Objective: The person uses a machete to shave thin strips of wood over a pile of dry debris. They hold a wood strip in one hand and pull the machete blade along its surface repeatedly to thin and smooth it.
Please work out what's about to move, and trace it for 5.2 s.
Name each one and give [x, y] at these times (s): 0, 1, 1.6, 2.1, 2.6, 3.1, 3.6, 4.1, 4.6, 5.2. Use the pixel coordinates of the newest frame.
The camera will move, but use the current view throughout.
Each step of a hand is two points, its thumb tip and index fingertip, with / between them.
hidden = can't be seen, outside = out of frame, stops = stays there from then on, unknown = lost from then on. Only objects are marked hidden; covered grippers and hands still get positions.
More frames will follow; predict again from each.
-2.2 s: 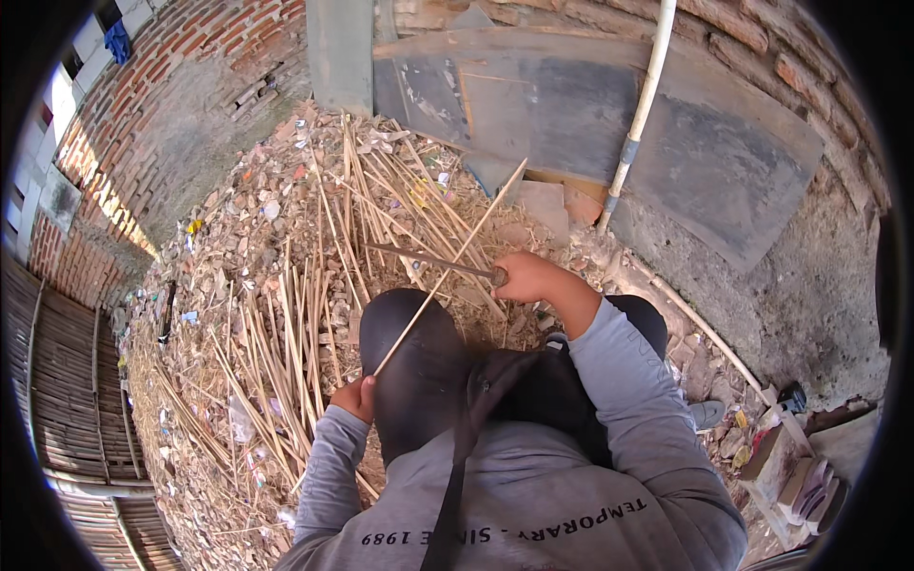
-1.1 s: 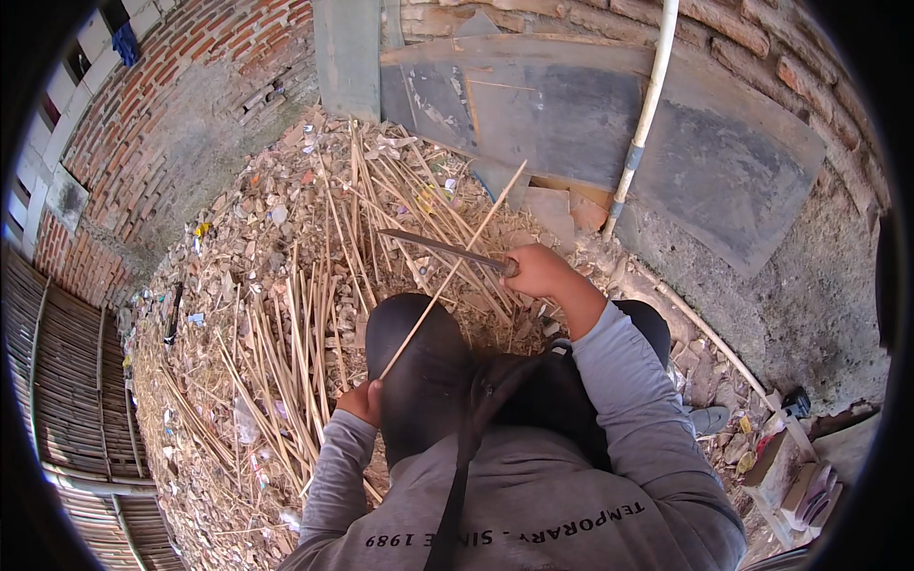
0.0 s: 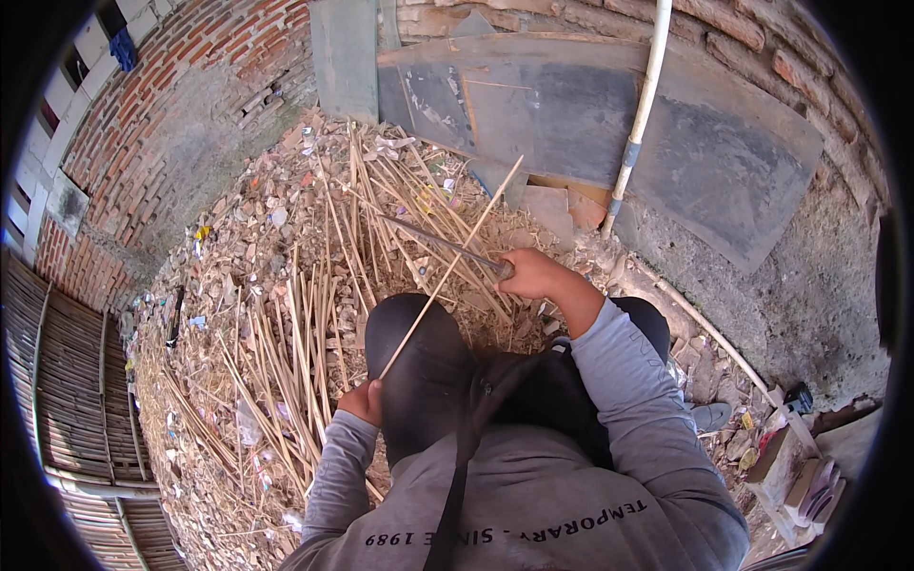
machete: [446, 243] [449, 249] [435, 262] [433, 275] [437, 270] [437, 258] [442, 251] [436, 270] [443, 259] [447, 254]

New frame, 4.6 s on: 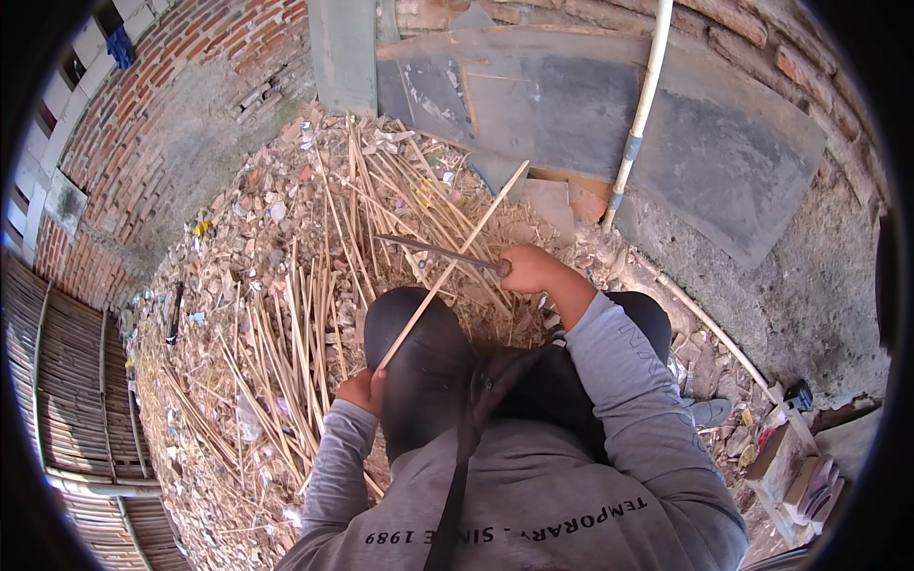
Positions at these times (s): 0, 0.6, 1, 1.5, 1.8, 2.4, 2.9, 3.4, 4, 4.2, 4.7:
machete: [443, 253] [447, 248] [446, 247] [443, 243] [443, 241] [440, 239] [444, 246] [463, 224] [448, 233] [427, 276] [434, 255]
right hand: [506, 284]/[507, 275] [505, 282]/[508, 268] [505, 283]/[508, 268] [502, 281]/[505, 269] [499, 283]/[505, 271] [493, 285]/[500, 273] [502, 277]/[505, 263] [512, 265]/[514, 254] [503, 276]/[504, 264] [499, 288]/[500, 276] [503, 283]/[501, 272]

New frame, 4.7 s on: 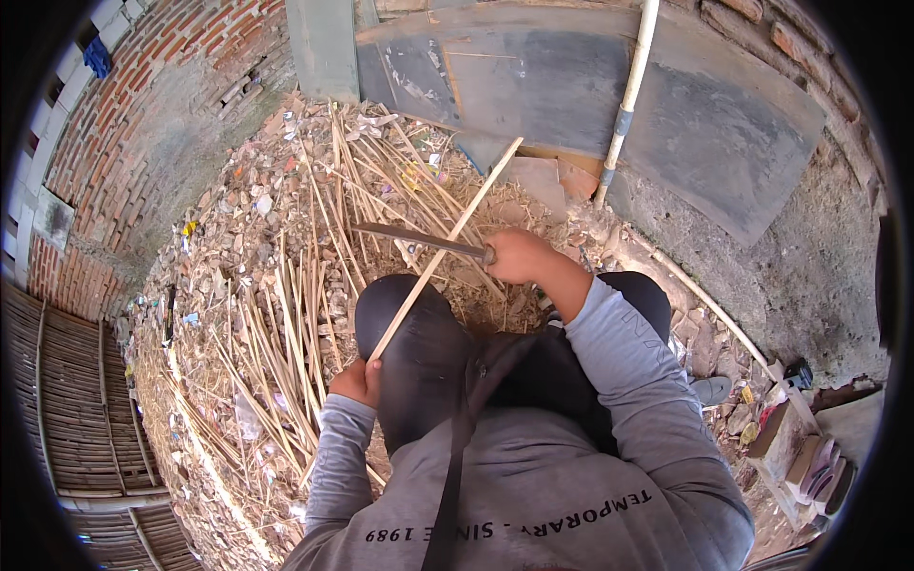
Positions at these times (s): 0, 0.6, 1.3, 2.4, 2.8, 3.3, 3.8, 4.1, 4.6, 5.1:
machete: [423, 240] [435, 216] [440, 215] [441, 211] [440, 212] [440, 211] [439, 210] [440, 209] [440, 208] [419, 218]
long thin wood strip: [444, 248] [444, 245] [445, 251] [444, 247] [444, 248] [445, 246] [445, 245] [445, 246] [445, 245] [422, 235]
left hand: [376, 361]/[366, 377] [377, 360]/[367, 375] [378, 361]/[368, 371] [378, 361]/[369, 371] [378, 360]/[367, 372] [377, 361]/[367, 373] [377, 359]/[367, 375] [377, 359]/[366, 376] [377, 359]/[367, 376] [352, 366]/[348, 387]
right hand: [496, 266]/[493, 255] [495, 261]/[495, 247] [499, 251]/[504, 238] [492, 256]/[497, 240] [491, 257]/[494, 237] [491, 258]/[493, 237] [491, 258]/[493, 238] [490, 257]/[494, 238] [491, 255]/[495, 239] [480, 255]/[482, 239]

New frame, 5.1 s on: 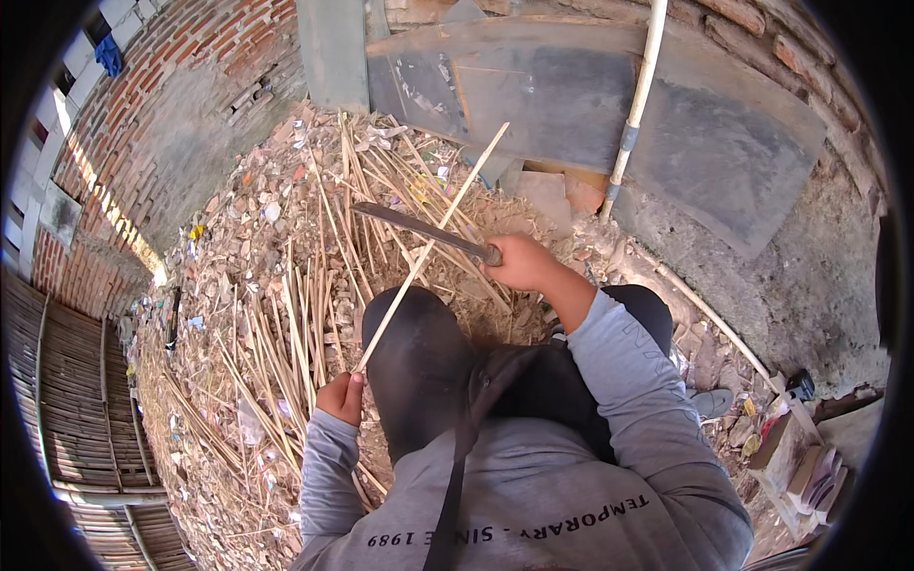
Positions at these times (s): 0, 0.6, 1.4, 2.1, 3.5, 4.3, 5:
machete: [427, 230] [404, 273] [427, 265] [432, 261] [441, 240] [417, 270] [420, 295]
long thin wood strip: [430, 247] [410, 238] [438, 272] [455, 272] [458, 271] [463, 274] [442, 283]
left hand: [359, 374]/[353, 395] [360, 381]/[354, 402] [379, 387]/[370, 402] [382, 378]/[372, 394] [383, 374]/[371, 387] [386, 387]/[375, 395] [378, 388]/[367, 390]
right hand: [487, 267]/[488, 251] [488, 281]/[485, 268] [496, 287]/[494, 275] [498, 282]/[500, 270] [501, 275]/[502, 267] [498, 285]/[493, 270] [492, 299]/[492, 288]

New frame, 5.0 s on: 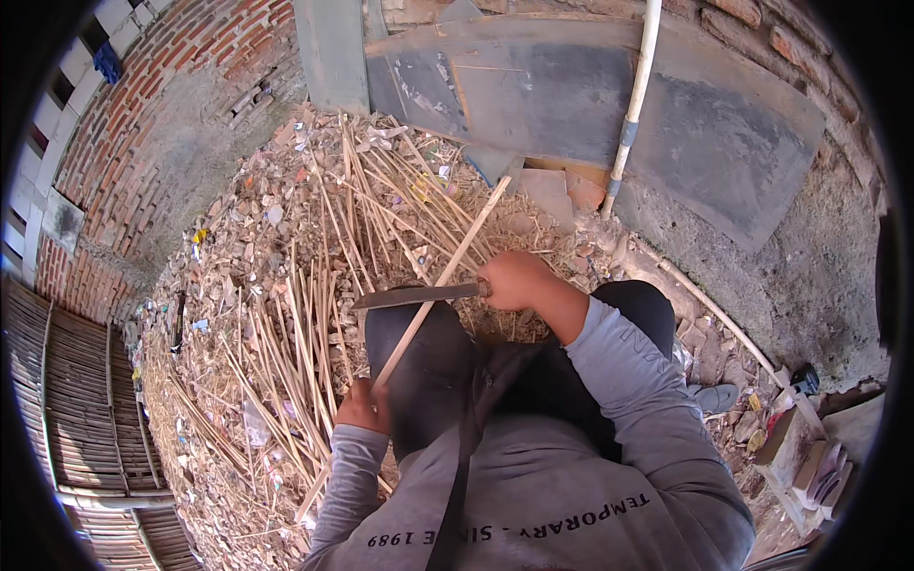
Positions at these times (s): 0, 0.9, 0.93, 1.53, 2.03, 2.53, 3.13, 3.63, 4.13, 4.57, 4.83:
machete: [421, 294] [423, 288] [427, 278] [436, 248] [436, 237] [488, 179] [458, 207] [436, 241] [442, 239] [434, 249] [427, 260]
long thin wood strip: [443, 281] [462, 283] [460, 284] [454, 280] [452, 274] [452, 270] [434, 258] [432, 259] [441, 267] stops
left hand: [381, 387]/[370, 390] [393, 378]/[381, 390] [394, 378]/[383, 389] [391, 378]/[380, 387] [389, 375]/[379, 389] [387, 376]/[379, 386] [379, 369]/[384, 380] [384, 370]/[382, 380] [390, 371]/[381, 385] [391, 382]/[380, 392] [390, 375]/[380, 389]
right hand: [493, 296]/[493, 286] [496, 290]/[499, 283] [499, 290]/[502, 283] [502, 273]/[503, 266] [502, 268]/[502, 260] [518, 238]/[522, 231] [500, 259]/[504, 246] [501, 273]/[500, 266] [502, 272]/[502, 265] [503, 282]/[504, 271] [498, 285]/[498, 275]

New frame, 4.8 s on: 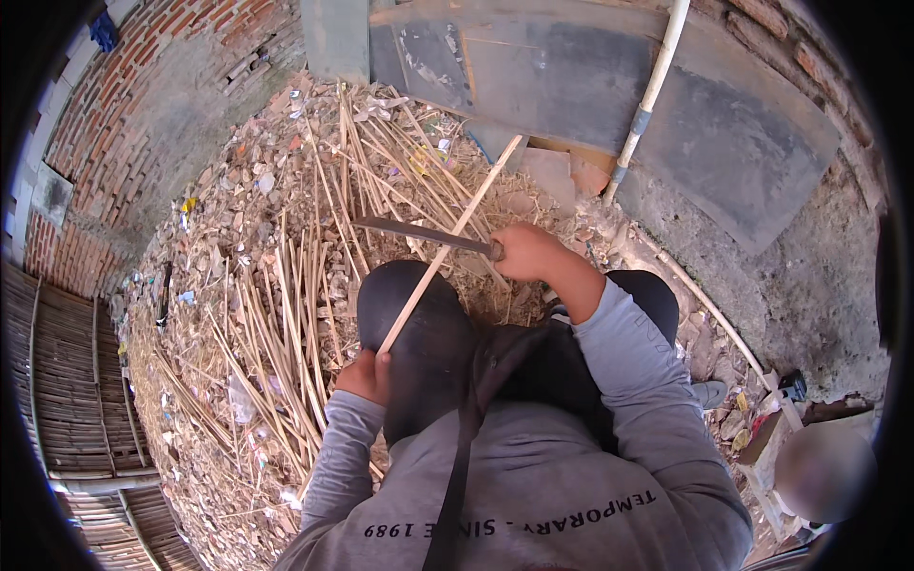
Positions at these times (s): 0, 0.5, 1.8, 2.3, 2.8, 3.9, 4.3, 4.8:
machete: [428, 234] [435, 227] [446, 219] [422, 256] [438, 222] [454, 199] stops
right hand: [502, 265]/[502, 254] [502, 261]/[502, 253] [508, 255]/[506, 243] [502, 267]/[500, 257] [502, 258]/[503, 245] [511, 242]/[511, 229] stops

